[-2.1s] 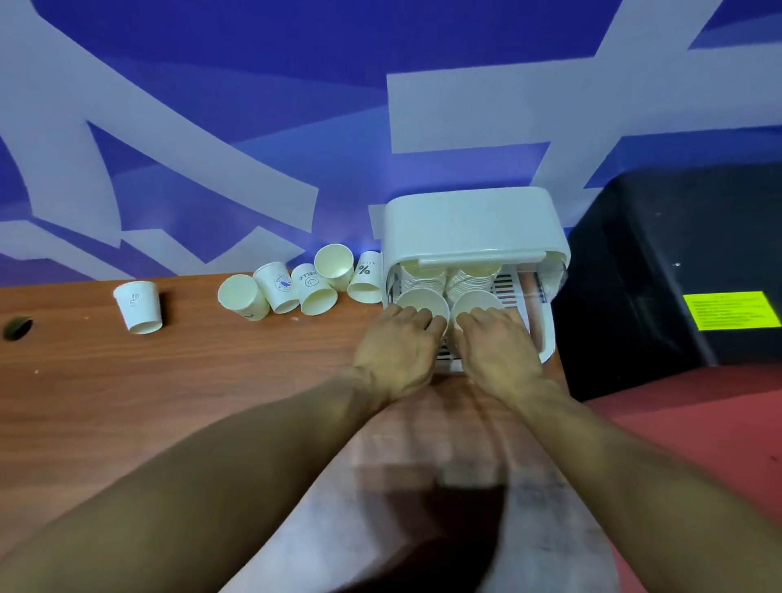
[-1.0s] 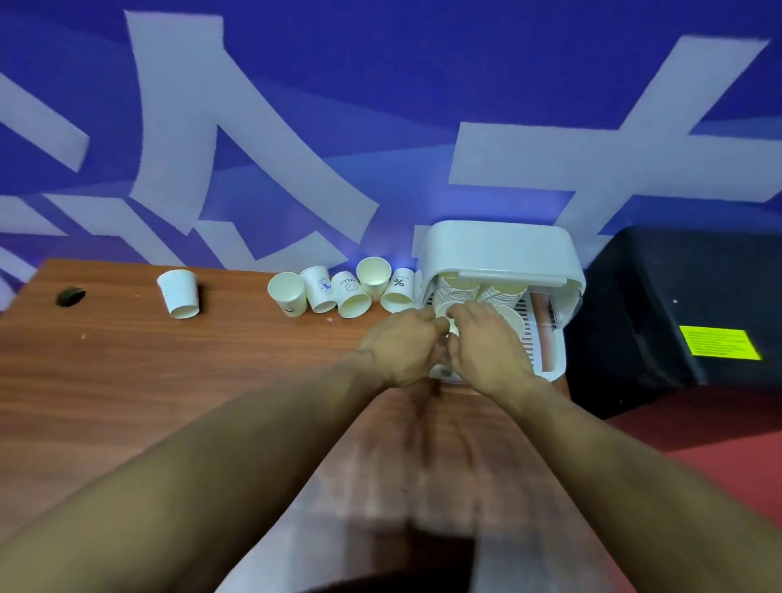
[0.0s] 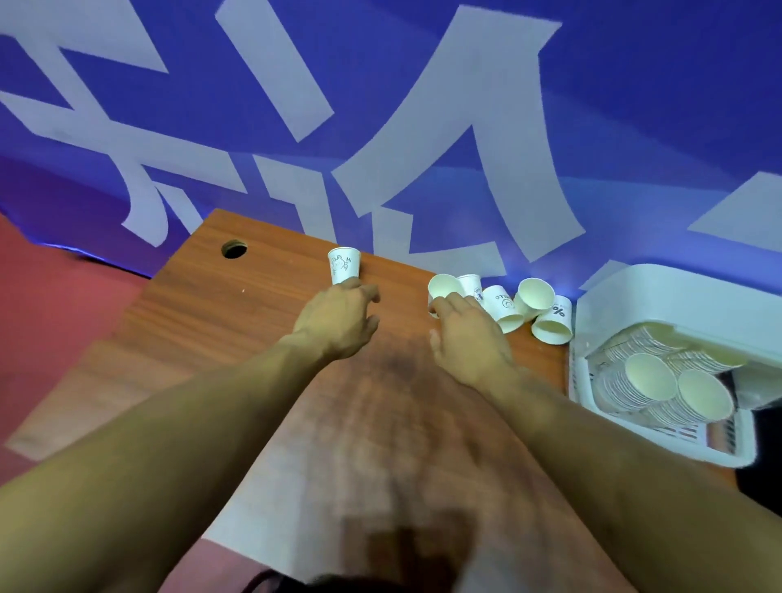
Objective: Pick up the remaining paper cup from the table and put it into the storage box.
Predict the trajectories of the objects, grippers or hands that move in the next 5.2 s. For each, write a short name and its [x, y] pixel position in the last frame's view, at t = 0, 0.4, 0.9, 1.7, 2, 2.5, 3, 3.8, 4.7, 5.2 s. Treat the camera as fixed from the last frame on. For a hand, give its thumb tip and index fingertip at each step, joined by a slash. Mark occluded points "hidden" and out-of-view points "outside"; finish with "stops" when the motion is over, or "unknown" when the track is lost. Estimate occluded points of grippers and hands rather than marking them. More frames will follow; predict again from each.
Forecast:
white paper cup with cartoon drawing: [345, 264] [345, 264] [375, 269] [379, 297] [401, 314] [516, 333] [714, 336] [667, 349] [636, 366] [646, 375]
white paper cup with small print: [444, 291] [444, 291] [440, 292] [438, 329] [470, 347] [592, 358] [774, 366] [733, 366] [684, 382] [701, 388]
left hand: [377, 312]/[377, 296] [349, 281]/[349, 270] [368, 270]/[371, 248] [393, 306]/[383, 299] [413, 329]/[408, 326] [538, 363]/[529, 354] [728, 377]/[741, 375] [673, 389]/[678, 382] [638, 416]/[641, 395] [674, 407]/[655, 388]
right hand: [433, 328]/[434, 312] [407, 314]/[412, 301] [421, 316]/[432, 290] [434, 344]/[430, 334] [465, 363]/[464, 352] [604, 403]/[594, 383] [766, 422]/[775, 405] [731, 398]/[725, 389] [668, 421]/[670, 405] [684, 420]/[687, 404]

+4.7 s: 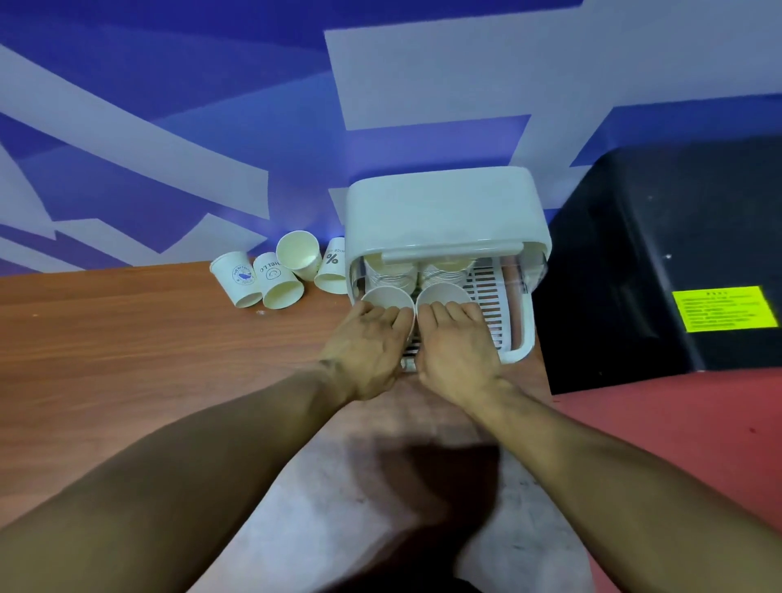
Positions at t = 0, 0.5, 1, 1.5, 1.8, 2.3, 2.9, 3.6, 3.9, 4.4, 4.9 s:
paper cup with blue logo: [237, 279] [237, 279] [237, 279] [237, 279] [234, 276] [243, 295] [192, 299] [346, 280] [365, 270] [354, 284] [384, 291]
paper cup with HELLO smiley: [277, 280] [277, 280] [277, 280] [277, 280] [271, 275] [271, 282] [264, 299] [464, 291] [479, 279] [453, 290] [444, 301]
left hand: [395, 360]/[396, 334] [393, 352]/[384, 331] [248, 362]/[242, 332] [184, 298]/[181, 289] [208, 279]/[199, 263] [232, 295]/[221, 283] [170, 322]/[172, 309] [352, 330]/[355, 321] [384, 317]/[380, 308] [367, 328]/[365, 315] [393, 328]/[393, 327]
right hand: [430, 350]/[430, 332] [427, 352]/[428, 332] [289, 362]/[292, 336] [229, 323]/[243, 307] [239, 300]/[260, 279] [246, 300]/[258, 287] [246, 326]/[243, 275] [450, 346]/[443, 290] [471, 326]/[460, 279] [456, 341]/[430, 300] [434, 338]/[413, 314]

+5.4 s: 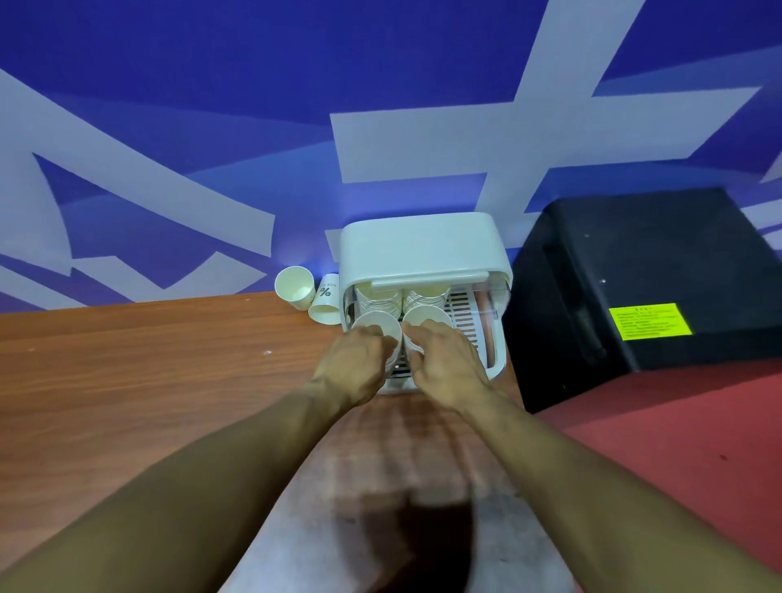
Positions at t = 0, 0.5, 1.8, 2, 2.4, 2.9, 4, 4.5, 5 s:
plain white paper cup: [296, 286] [296, 286] [251, 300] [232, 292] [294, 289] [374, 296] [378, 316] [375, 328] [377, 326]
paper cup with percent sign: [326, 300] [326, 300] [292, 311] [286, 300] [357, 294] [457, 292] [426, 319] stops
left hand: [379, 357]/[381, 361] [340, 318]/[344, 320] [245, 317]/[254, 298] [225, 312]/[230, 287] [299, 318]/[298, 319] [390, 323]/[384, 325] [378, 345]/[393, 329] [364, 370]/[391, 341] [378, 361]/[395, 346]
right hand: [414, 349]/[401, 325] [362, 323]/[360, 308] [278, 314]/[287, 303] [287, 305]/[288, 297] [360, 316]/[379, 271] [463, 329]/[446, 293] [426, 361]/[409, 332] [430, 371]/[409, 334] [421, 359]/[407, 332]

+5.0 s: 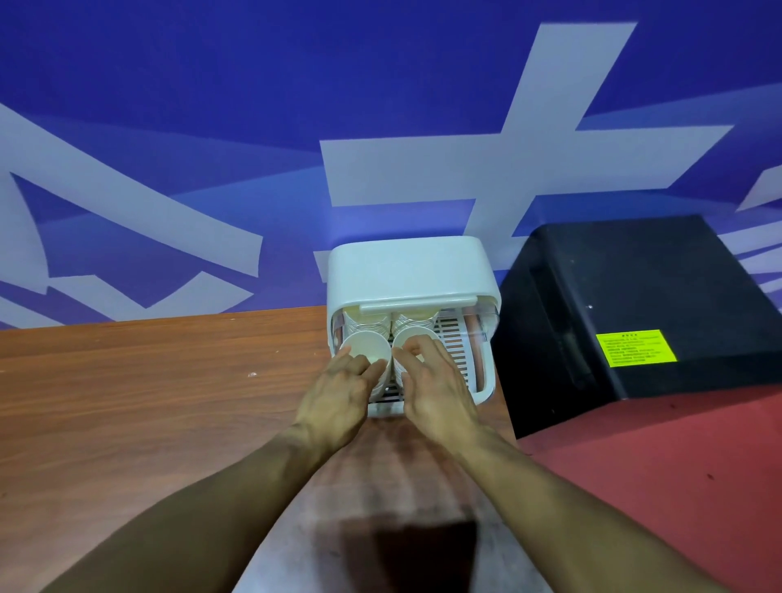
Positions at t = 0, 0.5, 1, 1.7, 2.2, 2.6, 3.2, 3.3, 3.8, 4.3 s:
plain white paper cup: [365, 350] [367, 359] [373, 358] [376, 355] [376, 355] [408, 350] [460, 348] [465, 346] [473, 343] [474, 343]
paper cup with percent sign: [415, 342] [419, 352] [440, 349] [465, 312] [460, 315] hidden hidden hidden hidden hidden
stack of paper cups: [368, 358] [367, 366] [373, 365] [377, 363] [377, 363] [408, 358] [457, 356] [461, 354] [469, 352] [468, 352]
stack of paper cups: [414, 350] [418, 358] [439, 352] [460, 317] stops
left hand: [366, 386]/[383, 370] [383, 390]/[351, 342] [390, 388]/[367, 346] [391, 387]/[370, 341] [392, 386]/[370, 341] [422, 386]/[394, 339] [457, 383]/[445, 337] [457, 384]/[452, 333] stops
right hand: [409, 384]/[395, 357] [400, 391]/[433, 346] [415, 375]/[449, 338] [439, 325]/[480, 309] [445, 342]/[468, 323] [411, 390]/[419, 342] [448, 380]/[481, 325] [449, 381]/[482, 326] [453, 376]/[487, 333] [452, 376]/[488, 333]

